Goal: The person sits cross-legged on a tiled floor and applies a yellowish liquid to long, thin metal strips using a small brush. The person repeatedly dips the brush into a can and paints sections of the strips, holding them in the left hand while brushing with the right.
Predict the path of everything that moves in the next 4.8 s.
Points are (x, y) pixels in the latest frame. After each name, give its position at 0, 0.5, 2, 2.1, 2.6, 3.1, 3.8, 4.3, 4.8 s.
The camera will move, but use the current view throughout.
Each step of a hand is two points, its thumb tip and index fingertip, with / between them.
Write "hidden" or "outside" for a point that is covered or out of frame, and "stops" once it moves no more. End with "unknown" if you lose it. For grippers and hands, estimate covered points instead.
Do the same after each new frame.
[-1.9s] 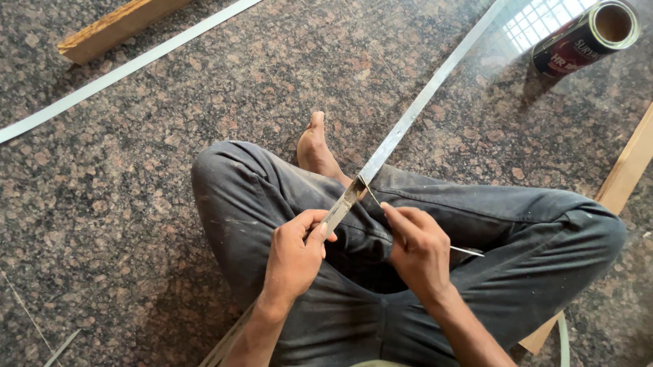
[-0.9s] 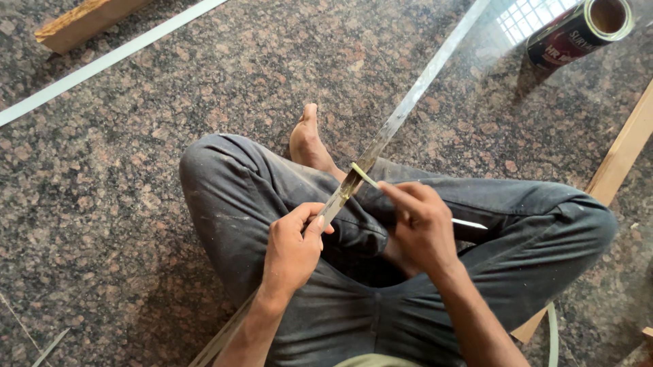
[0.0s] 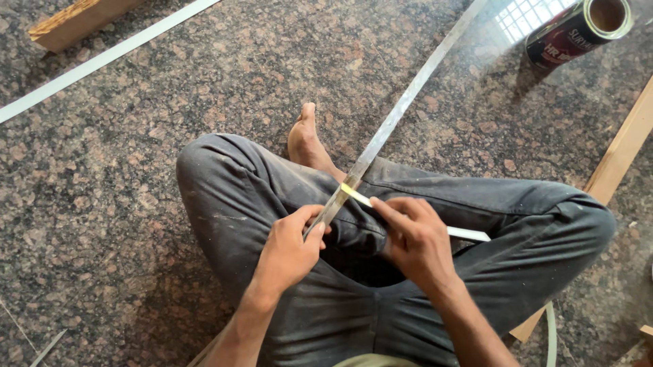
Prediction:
short flat glue applicator strip: (411, 220) (408, 199) (396, 229) (406, 225) (398, 243) (392, 238) (410, 225) (411, 232) (404, 223)
right hand: (393, 231)/(372, 201) (393, 203)/(377, 180) (382, 233)/(367, 213) (390, 229)/(376, 207) (381, 251)/(366, 213) (379, 232)/(373, 225) (392, 220)/(380, 198) (390, 229)/(377, 210) (386, 218)/(371, 200)

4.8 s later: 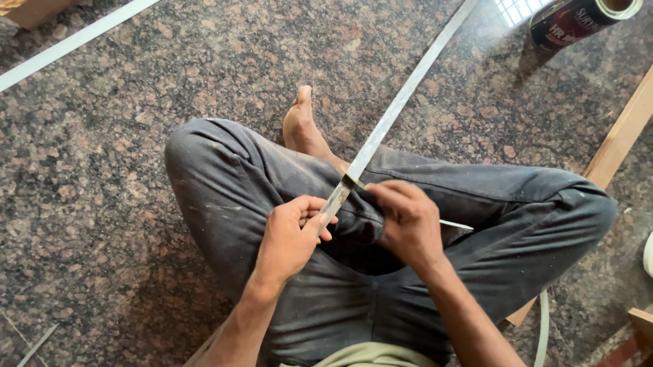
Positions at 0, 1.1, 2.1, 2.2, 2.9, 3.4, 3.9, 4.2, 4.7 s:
short flat glue applicator strip: (403, 209) (404, 202) (405, 197) (405, 203) (407, 223) (398, 242) (390, 230) (387, 237) (402, 211)
left hand: (324, 214)/(330, 211) (320, 220)/(327, 213) (320, 219)/(326, 212) (321, 218)/(327, 211) (321, 244)/(308, 224) (323, 236)/(328, 225) (323, 232)/(326, 220) (322, 230)/(326, 217) (328, 231)/(331, 217)
right hand: (384, 204)/(369, 186) (384, 203)/(370, 182) (387, 195)/(370, 176) (388, 197)/(370, 178) (390, 222)/(375, 199) (382, 253)/(360, 217) (379, 220)/(375, 212) (375, 225)/(372, 231) (389, 208)/(387, 187)

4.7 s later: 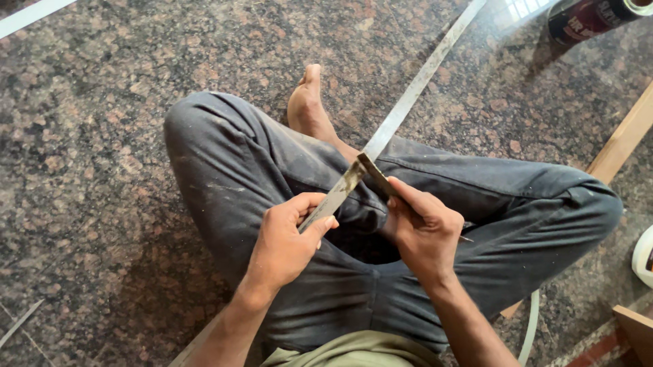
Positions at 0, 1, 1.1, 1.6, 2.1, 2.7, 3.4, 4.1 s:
short flat glue applicator strip: (408, 204) (421, 198) (418, 193) (412, 217) (412, 205) (419, 219) (410, 211) (411, 216)
left hand: (331, 220)/(334, 206) (336, 218)/(339, 205) (337, 218)/(341, 205) (332, 223)/(334, 205) (327, 221)/(333, 217) (329, 217)/(335, 211) (329, 212)/(335, 207) (330, 206)/(336, 204)
right hand: (395, 200)/(394, 179) (403, 197)/(390, 176) (399, 193)/(387, 170) (395, 214)/(384, 196) (392, 205)/(378, 186) (397, 221)/(385, 198) (391, 206)/(378, 186) (391, 223)/(379, 191)

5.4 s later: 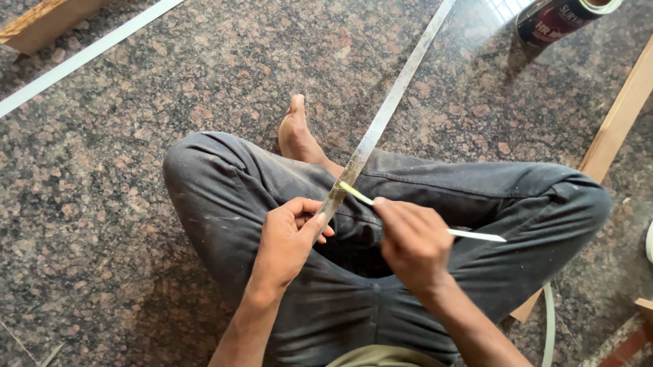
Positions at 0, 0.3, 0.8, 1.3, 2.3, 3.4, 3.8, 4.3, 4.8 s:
long thin grey strip: (364, 149) (366, 147) (362, 150) (359, 149) (356, 155) (364, 108) (344, 119) (324, 112) (336, 102)
short flat glue applicator strip: (417, 222) (411, 206) (407, 204) (395, 223) (448, 182) (467, 180) (618, 81) outside outside
left hand: (324, 213)/(329, 212) (326, 213)/(331, 211) (326, 212)/(331, 207) (321, 212)/(327, 207) (310, 239)/(307, 210) (321, 170)/(311, 144) (283, 216)/(274, 177) (243, 209)/(241, 196) (248, 201)/(244, 192)
right hand: (389, 217)/(381, 200) (385, 201)/(379, 190) (386, 205)/(374, 187) (377, 230)/(363, 208) (462, 166)/(444, 153) (471, 179)/(457, 165) (595, 118)/(574, 115) outside outside

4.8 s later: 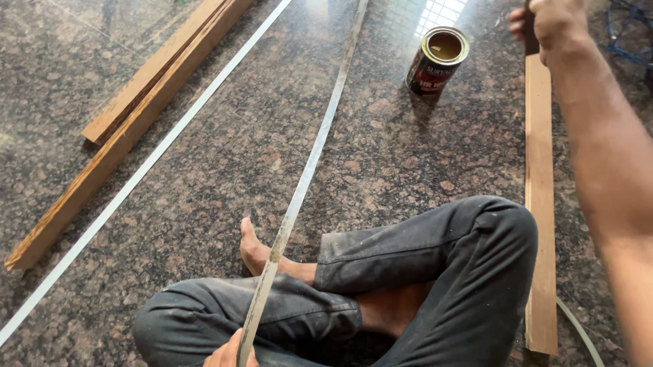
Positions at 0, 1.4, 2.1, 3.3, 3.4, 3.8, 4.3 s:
long thin grey strip: (290, 217) (290, 223) (295, 222) (272, 259) (270, 259) (269, 261) (268, 264)
short flat glue applicator strip: (532, 22) (487, 49) (482, 83) (335, 285) (331, 292) (334, 292) (329, 313)
left hand: (245, 340)/(238, 334) (246, 342)/(239, 340) (252, 331)/(247, 327) (260, 347)/(245, 328) (257, 345)/(247, 329) (253, 343)/(256, 328) (251, 342)/(254, 327)
right hand: outside/(520, 12) (491, 58)/(491, 54) (476, 83)/(472, 84) (345, 294)/(328, 275) (340, 301)/(317, 282) (336, 297)/(306, 281) (335, 321)/(300, 301)

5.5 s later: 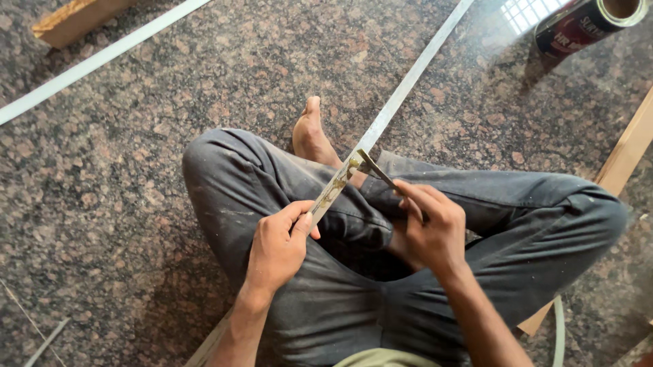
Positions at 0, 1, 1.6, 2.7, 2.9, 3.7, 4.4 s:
long thin grey strip: (368, 141) (374, 140) (364, 147) (370, 149) (366, 149) (358, 157) (359, 158)
short flat glue applicator strip: (410, 200) (418, 183) (405, 199) (417, 206) (392, 201) (406, 217) (412, 213)
left hand: (308, 213)/(316, 205) (309, 217)/(317, 204) (309, 216)/(317, 203) (313, 216)/(320, 208) (314, 216)/(320, 209) (305, 252)/(286, 218) (291, 267)/(278, 262)
right hand: (410, 202)/(400, 183) (414, 193)/(394, 168) (407, 208)/(381, 182) (400, 223)/(383, 190) (393, 212)/(365, 188) (398, 234)/(376, 203) (416, 235)/(383, 195)

